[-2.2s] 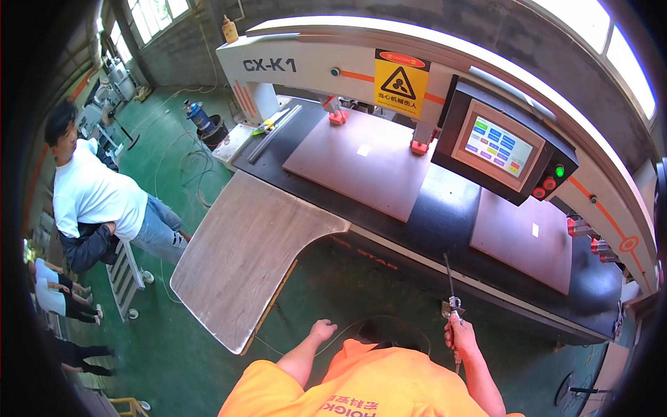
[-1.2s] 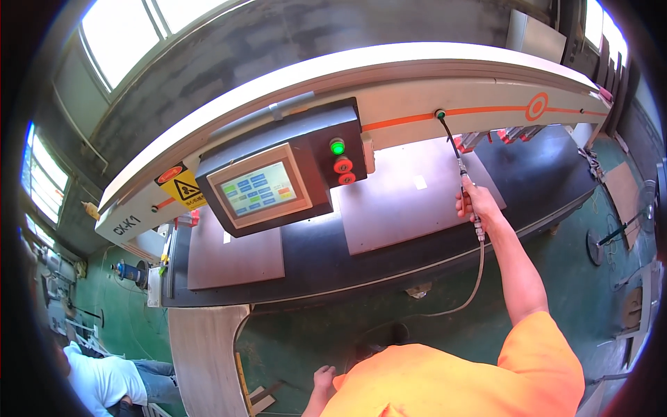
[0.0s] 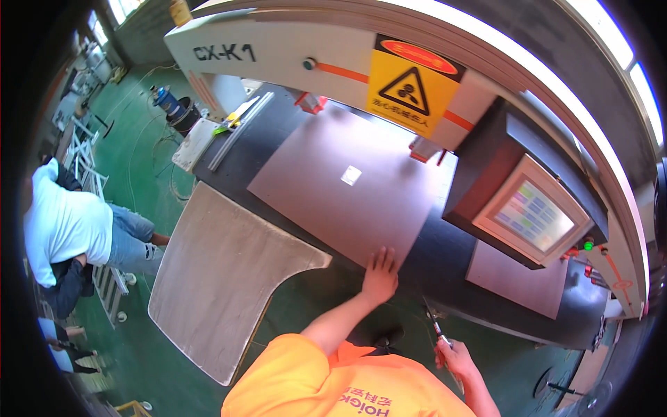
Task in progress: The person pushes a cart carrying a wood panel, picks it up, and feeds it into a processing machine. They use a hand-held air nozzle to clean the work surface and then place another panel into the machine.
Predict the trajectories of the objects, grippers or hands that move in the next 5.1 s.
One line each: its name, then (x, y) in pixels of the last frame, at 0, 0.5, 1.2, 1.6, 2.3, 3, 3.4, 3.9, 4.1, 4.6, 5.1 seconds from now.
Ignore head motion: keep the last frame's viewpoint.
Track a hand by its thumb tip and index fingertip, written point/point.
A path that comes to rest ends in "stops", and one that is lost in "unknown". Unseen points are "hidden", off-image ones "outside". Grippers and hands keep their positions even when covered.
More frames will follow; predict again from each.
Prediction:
air blow gun with long nozzle: (441, 335) (455, 326) (418, 328) (350, 333) (387, 346) (374, 354) (384, 350) (384, 354) (395, 373) (460, 404) (453, 406)
brown wood panel with white label: (347, 186) (357, 203) (340, 295) (338, 265) (347, 202) (359, 177) (360, 173) (355, 168) (358, 174) stops
left hand: (395, 277)/(396, 260) (386, 288)/(383, 288) (253, 335)/(255, 330) (269, 296)/(264, 280) (314, 261)/(331, 235) (325, 230)/(348, 207) (328, 225)/(351, 201) (348, 209)/(358, 190) (340, 180)/(381, 161) (381, 389)/(383, 388) (355, 392)/(352, 393)
right hand: (441, 340)/(437, 352) (455, 333)/(447, 347) (418, 332)/(405, 347) (351, 339)/(340, 351) (379, 355)/(372, 367) (373, 356)/(359, 362) (381, 353)/(367, 358) (378, 361)/(364, 363) (390, 376)/(375, 378) (454, 404)/(439, 405) (449, 407)/(434, 411)

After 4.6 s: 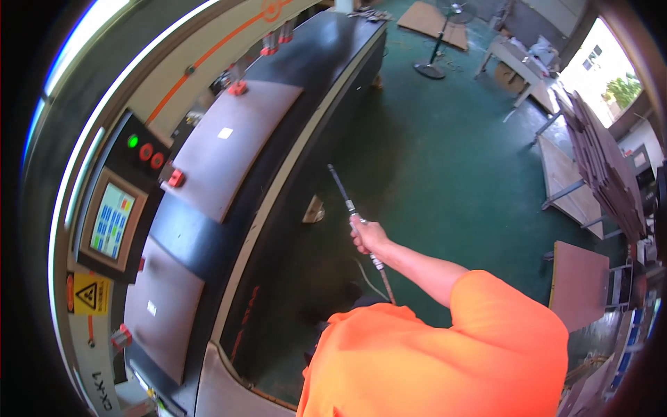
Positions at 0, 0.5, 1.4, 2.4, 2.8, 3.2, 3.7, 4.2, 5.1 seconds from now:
air blow gun with long nozzle: (353, 212) (354, 221) (336, 225) (329, 236) (328, 240) (331, 245) (316, 233) (294, 270) (325, 255)
left hand: (267, 337)/(274, 331) (312, 341)/(319, 341) (311, 348)/(317, 350) (296, 374)/(299, 373) (297, 340)/(293, 338) (300, 358)/(298, 358) (132, 355)/(133, 354) (97, 345)/(94, 344) (221, 276)/(214, 270)
right hand: (351, 220)/(353, 238) (354, 227)/(361, 243) (339, 227)/(347, 243) (330, 240)/(340, 253) (331, 243)/(341, 256) (333, 248)/(343, 260) (316, 232)/(323, 248) (294, 268)/(302, 284) (324, 259)/(330, 273)

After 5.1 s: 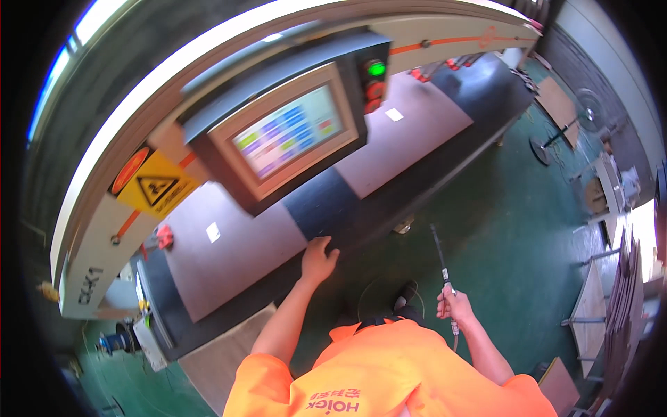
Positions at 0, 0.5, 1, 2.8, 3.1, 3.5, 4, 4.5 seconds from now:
air blow gun with long nozzle: (447, 284) (527, 238) (485, 160) hidden hidden hidden hidden hidden
brown wood panel with white label: (400, 130) (400, 130) (426, 152) (505, 318) (572, 382) (572, 405) outside outside
left hand: (332, 249)/(326, 239) (379, 197)/(365, 184) (425, 224)/(414, 229) (550, 373)/(546, 365) (581, 398)/(570, 402) (592, 384)/(584, 385) (585, 391)/(579, 391) outside
right hand: (446, 287)/(440, 300) (524, 238)/(518, 252) (484, 167)/(487, 178) (444, 157)/(434, 163) (524, 332)/(504, 331) outside outside outside

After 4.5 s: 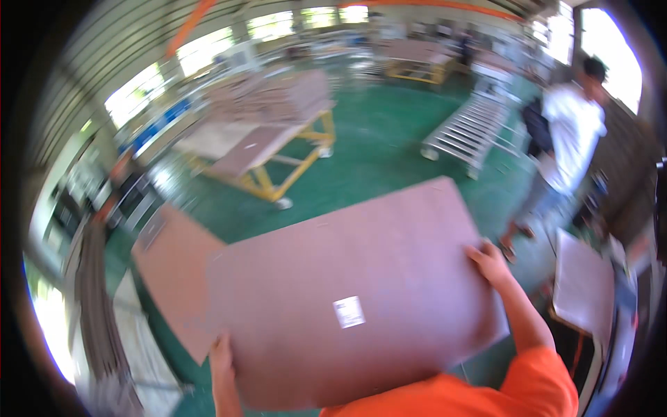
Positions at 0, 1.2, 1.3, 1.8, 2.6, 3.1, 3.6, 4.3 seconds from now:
brown wood panel with white label: (352, 297) (261, 186) (257, 181) (240, 152) (246, 141) (246, 144) (248, 155) (248, 156)
left hand: (223, 333)/(232, 337) (211, 234)/(217, 244) (210, 227)/(216, 237) (201, 183)/(205, 192) (218, 181)/(223, 190) (221, 179)/(224, 188) (231, 181)/(229, 192) (232, 185)/(226, 195)
right hand: (463, 252)/(465, 258) (337, 154)/(337, 156) (329, 149)/(328, 151) (304, 131)/(305, 134) (298, 121)/(299, 125) (288, 130)/(290, 131) (280, 155)/(286, 155) (270, 157)/(283, 153)

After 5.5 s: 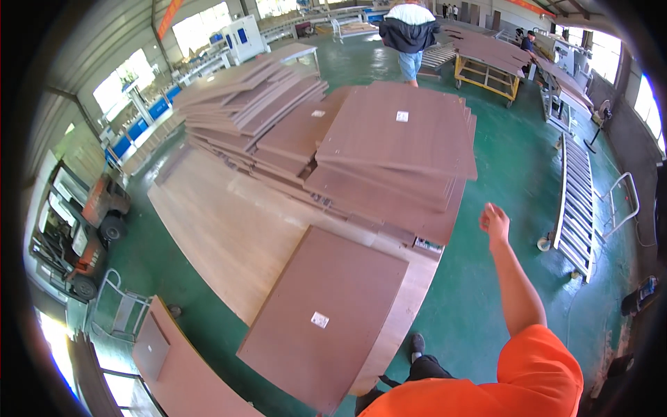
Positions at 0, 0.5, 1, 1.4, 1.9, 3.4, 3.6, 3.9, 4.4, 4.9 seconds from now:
squarish brown wood panel with label: (399, 127) (412, 172) (532, 286) hidden hidden hidden hidden hidden hidden hidden
left hand: outside/(314, 416) (356, 344)/(357, 344) (449, 335)/(452, 313) (559, 406)/(571, 380) unknown
right hand: (485, 205)/(483, 209) (468, 244)/(461, 239) (556, 366)/(552, 345) unknown

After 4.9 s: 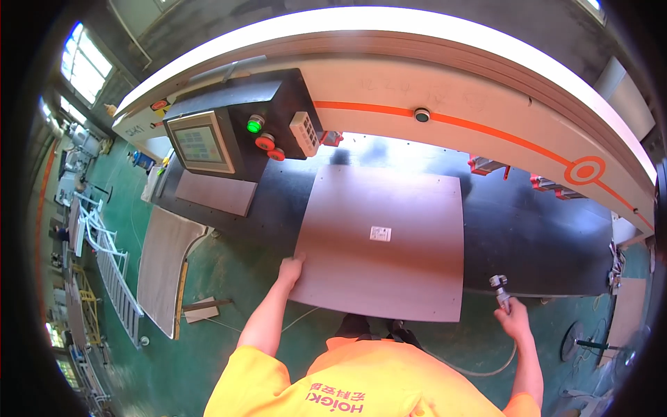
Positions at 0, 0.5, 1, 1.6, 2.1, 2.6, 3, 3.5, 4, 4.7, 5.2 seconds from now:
air blow gun with long nozzle: (500, 289) (497, 270) (495, 325) (492, 321) (456, 288) (455, 307) (461, 309) (428, 218) (423, 215) (454, 310) (346, 328)
squarish brown wood panel with label: (380, 238) (392, 224) (386, 214) (388, 218) (389, 216) (401, 207) (412, 201) (410, 201) (403, 200) (403, 198) (397, 202)
left hand: (303, 254)/(302, 262) (318, 234)/(313, 244) (339, 237)/(324, 209) (326, 154)/(323, 137) (357, 162)/(348, 144) (371, 271)/(381, 242) (384, 258)/(396, 229) (393, 261)/(405, 228) (385, 259)/(398, 228) (387, 258)/(397, 228) (297, 282)/(292, 270)
right hand: (499, 311)/(506, 308) (492, 294)/(496, 296) (489, 335)/(486, 341) (491, 337)/(484, 344) (463, 306)/(456, 307) (457, 323)/(445, 332) (464, 316)/(447, 322) (437, 233)/(416, 248) (438, 229)/(412, 243) (461, 318)/(446, 328) (364, 326)/(364, 338)

